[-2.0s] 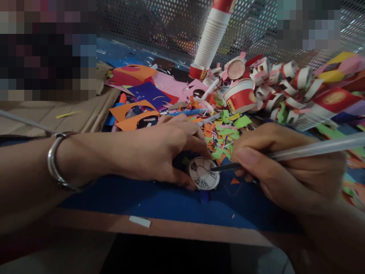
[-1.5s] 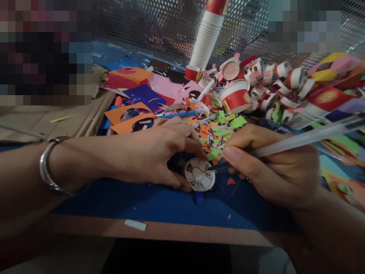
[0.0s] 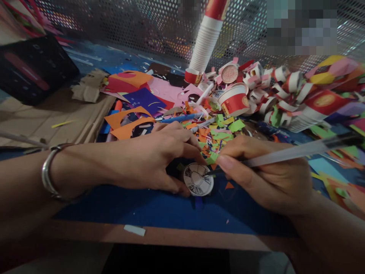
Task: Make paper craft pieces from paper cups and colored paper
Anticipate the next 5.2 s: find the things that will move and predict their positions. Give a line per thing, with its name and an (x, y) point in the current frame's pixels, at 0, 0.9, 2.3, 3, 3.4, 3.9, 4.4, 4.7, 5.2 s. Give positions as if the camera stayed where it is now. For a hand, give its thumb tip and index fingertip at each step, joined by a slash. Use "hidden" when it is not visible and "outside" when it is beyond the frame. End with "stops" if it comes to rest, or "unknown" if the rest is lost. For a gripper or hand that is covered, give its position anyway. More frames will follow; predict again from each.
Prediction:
clear pen with black ends: (285, 155) (280, 157) (278, 163) (281, 165) (276, 160) (277, 159) (282, 159) stops
left hand: (189, 195)/(205, 172) (195, 194)/(202, 167) (198, 201)/(198, 169) (196, 202)/(197, 171) (200, 203)/(195, 171) (198, 202)/(196, 172) (200, 201)/(197, 171) (201, 203)/(196, 171) (198, 201)/(197, 172)
right hand: (219, 160)/(224, 175) (221, 160)/(224, 172) (218, 159)/(217, 167) (220, 164)/(220, 173) (218, 158)/(218, 167) (219, 160)/(220, 171) (221, 160)/(224, 174) stops

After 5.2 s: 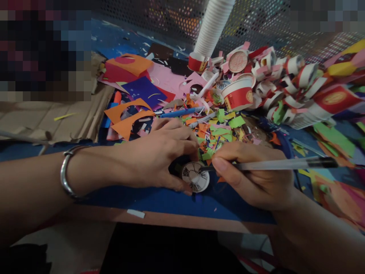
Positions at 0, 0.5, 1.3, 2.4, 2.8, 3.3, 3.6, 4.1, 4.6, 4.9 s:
clear pen with black ends: (270, 165) (270, 168) (269, 165) (271, 178) (264, 175) (265, 179) (269, 173) (265, 171) (269, 169) (269, 171)
right hand: (216, 159)/(216, 172) (217, 161)/(216, 171) (216, 161)/(216, 172) (214, 172)/(215, 183) (209, 167)/(209, 174) (210, 172)/(210, 182) (215, 167)/(215, 177) (212, 165)/(210, 174) (215, 161)/(215, 171) (216, 161)/(213, 171)

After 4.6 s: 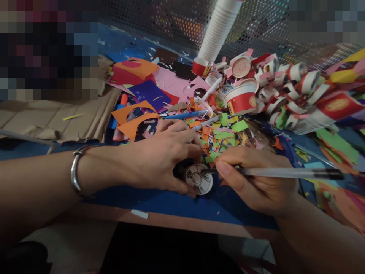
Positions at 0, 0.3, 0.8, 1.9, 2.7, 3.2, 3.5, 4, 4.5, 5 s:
clear pen with black ends: (274, 173) (274, 175) (274, 174) (271, 169) (270, 168) (272, 177) (272, 174) (272, 172) (277, 179) (277, 176)

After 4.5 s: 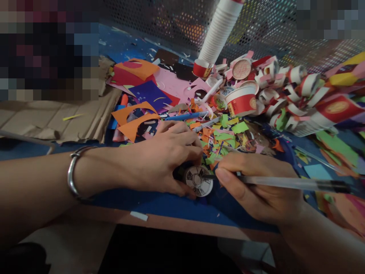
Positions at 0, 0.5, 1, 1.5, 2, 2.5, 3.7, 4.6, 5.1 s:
clear pen with black ends: (278, 182) (278, 178) (280, 179) (282, 181) (282, 183) (283, 178) (281, 179) (271, 192) (272, 191)
right hand: (220, 167)/(219, 178) (221, 166)/(221, 176) (222, 166)/(221, 176) (224, 167)/(224, 181) (224, 169)/(224, 183) (225, 169)/(227, 184) (225, 172)/(226, 186) (213, 188)/(213, 196) (212, 187)/(214, 196)

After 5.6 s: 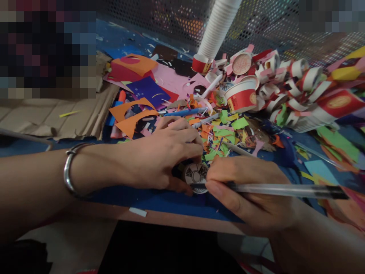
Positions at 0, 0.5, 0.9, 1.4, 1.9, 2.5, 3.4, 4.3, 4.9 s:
clear pen with black ends: (270, 190) (275, 180) (266, 178) (262, 183) (261, 182) (261, 180) (275, 180) (270, 181) (268, 175)
right hand: (211, 183)/(213, 191) (216, 175)/(216, 184) (211, 173)/(211, 177) (207, 176)/(208, 180) (207, 175)/(206, 178) (208, 172)/(207, 176) (214, 176)/(217, 185) (214, 182)/(216, 193) (215, 177)/(216, 190)

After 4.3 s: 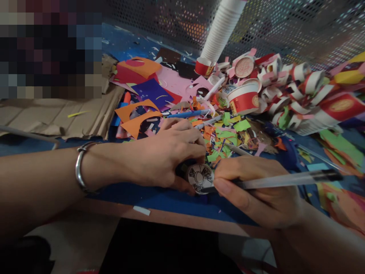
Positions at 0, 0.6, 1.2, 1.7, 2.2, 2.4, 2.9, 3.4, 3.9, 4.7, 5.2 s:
clear pen with black ends: (273, 181) (271, 176) (268, 172) (272, 174) (274, 178) (273, 181) (272, 181) (277, 181) (270, 177) stops
right hand: (217, 182)/(220, 193) (218, 177)/(220, 189) (219, 177)/(223, 189) (218, 174)/(221, 185) (217, 175)/(218, 184) (216, 175)/(216, 185) (216, 176)/(218, 187) (219, 176)/(220, 187) (214, 171)/(215, 178) stops

